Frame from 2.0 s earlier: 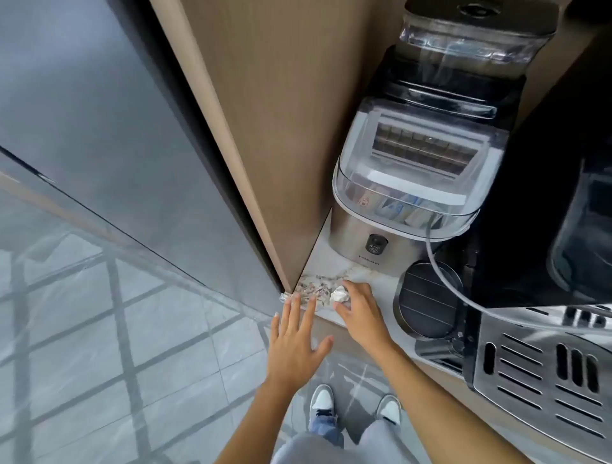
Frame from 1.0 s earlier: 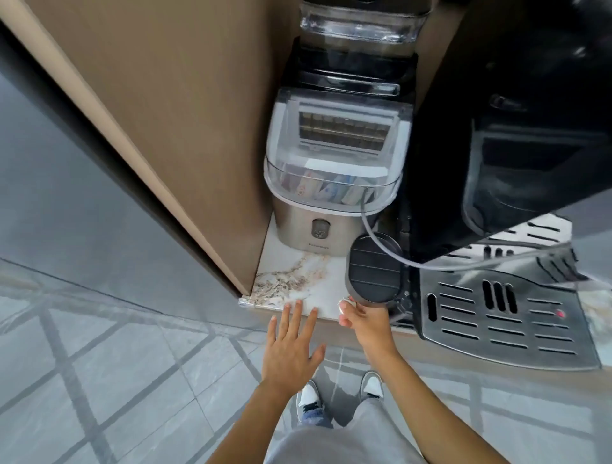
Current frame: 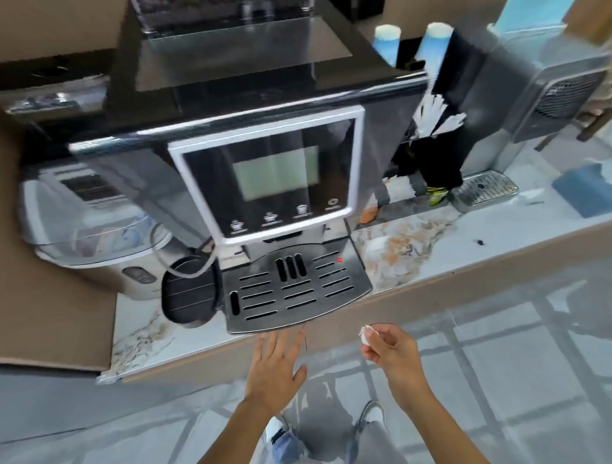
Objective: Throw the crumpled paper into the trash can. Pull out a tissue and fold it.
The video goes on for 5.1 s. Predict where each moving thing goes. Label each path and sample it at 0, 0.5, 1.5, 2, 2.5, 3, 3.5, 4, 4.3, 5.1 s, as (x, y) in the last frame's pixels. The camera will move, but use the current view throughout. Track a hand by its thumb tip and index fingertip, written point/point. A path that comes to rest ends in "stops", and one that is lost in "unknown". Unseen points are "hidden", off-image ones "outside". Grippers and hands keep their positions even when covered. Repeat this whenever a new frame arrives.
crumpled white paper ball: (366, 335) (452, 321) (591, 252) (599, 207) (585, 163) (548, 115) (526, 110) (525, 134) (525, 134) hidden
left hand: (305, 364)/(298, 332) (392, 334)/(386, 302) (528, 280)/(532, 256) (546, 236)/(542, 216) (562, 209)/(542, 196) (560, 203)/(541, 186) (561, 202)/(540, 183) (562, 200)/(541, 182) (568, 199)/(538, 197) (569, 203)/(538, 199)
right hand: (365, 333)/(365, 333) (469, 313)/(467, 316) outside outside outside (579, 94)/(573, 100) (552, 90)/(551, 94) (578, 92)/(575, 96) outside outside

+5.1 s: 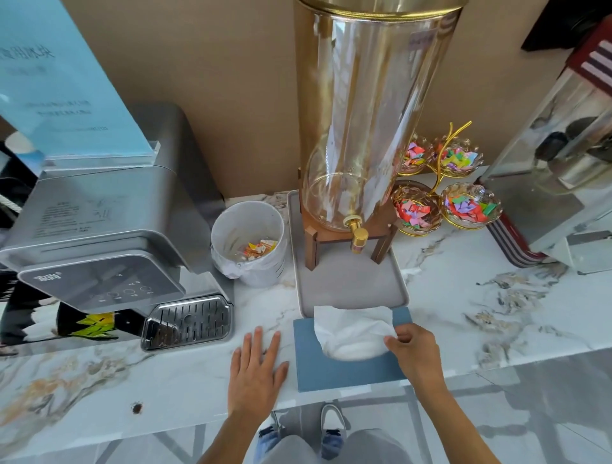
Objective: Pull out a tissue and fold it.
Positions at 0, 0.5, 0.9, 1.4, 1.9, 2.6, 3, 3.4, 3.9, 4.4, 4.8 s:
white tissue sheet: (354, 332) (363, 319) (341, 317) (322, 329) (290, 324) outside outside (150, 429) (141, 428) (143, 430) (138, 414)
left hand: (286, 363)/(274, 342) (285, 359)/(274, 344) (289, 312)/(290, 293) (265, 321)/(261, 305) (233, 335)/(227, 327) outside outside outside outside outside (104, 452)/(113, 428)
right hand: (388, 337)/(393, 342) (389, 299)/(390, 311) (372, 293)/(357, 279) (358, 279)/(370, 262) (322, 290)/(319, 276) (162, 400)/(161, 408) (120, 403)/(120, 412) (137, 380)/(135, 384) (124, 381)/(130, 380) (146, 437)/(120, 414) (145, 436)/(127, 410)

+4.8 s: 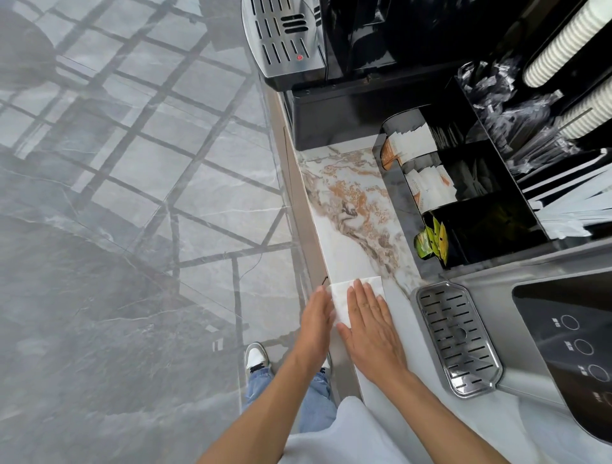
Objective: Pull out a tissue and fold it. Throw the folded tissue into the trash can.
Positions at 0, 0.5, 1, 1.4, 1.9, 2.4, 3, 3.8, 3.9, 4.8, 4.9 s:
white tissue sheet: (350, 297) (345, 298) (340, 294) (338, 293) (328, 293) (320, 299) (326, 313) (403, 384) (414, 404) outside outside
left hand: (327, 291)/(343, 287) (313, 288)/(344, 289) (325, 292)/(346, 293) (323, 297)/(343, 295) (318, 301)/(339, 300) (303, 310)/(322, 307) (306, 305)/(330, 296) (393, 340)/(413, 358) (407, 357)/(426, 381) outside outside
right hand: (341, 322)/(355, 290) (334, 324)/(346, 290) (329, 325)/(329, 292) (330, 325)/(329, 296) (321, 334)/(318, 298) (302, 340)/(299, 306) (338, 307)/(345, 280) (422, 391)/(432, 423) (433, 413)/(444, 449) outside outside

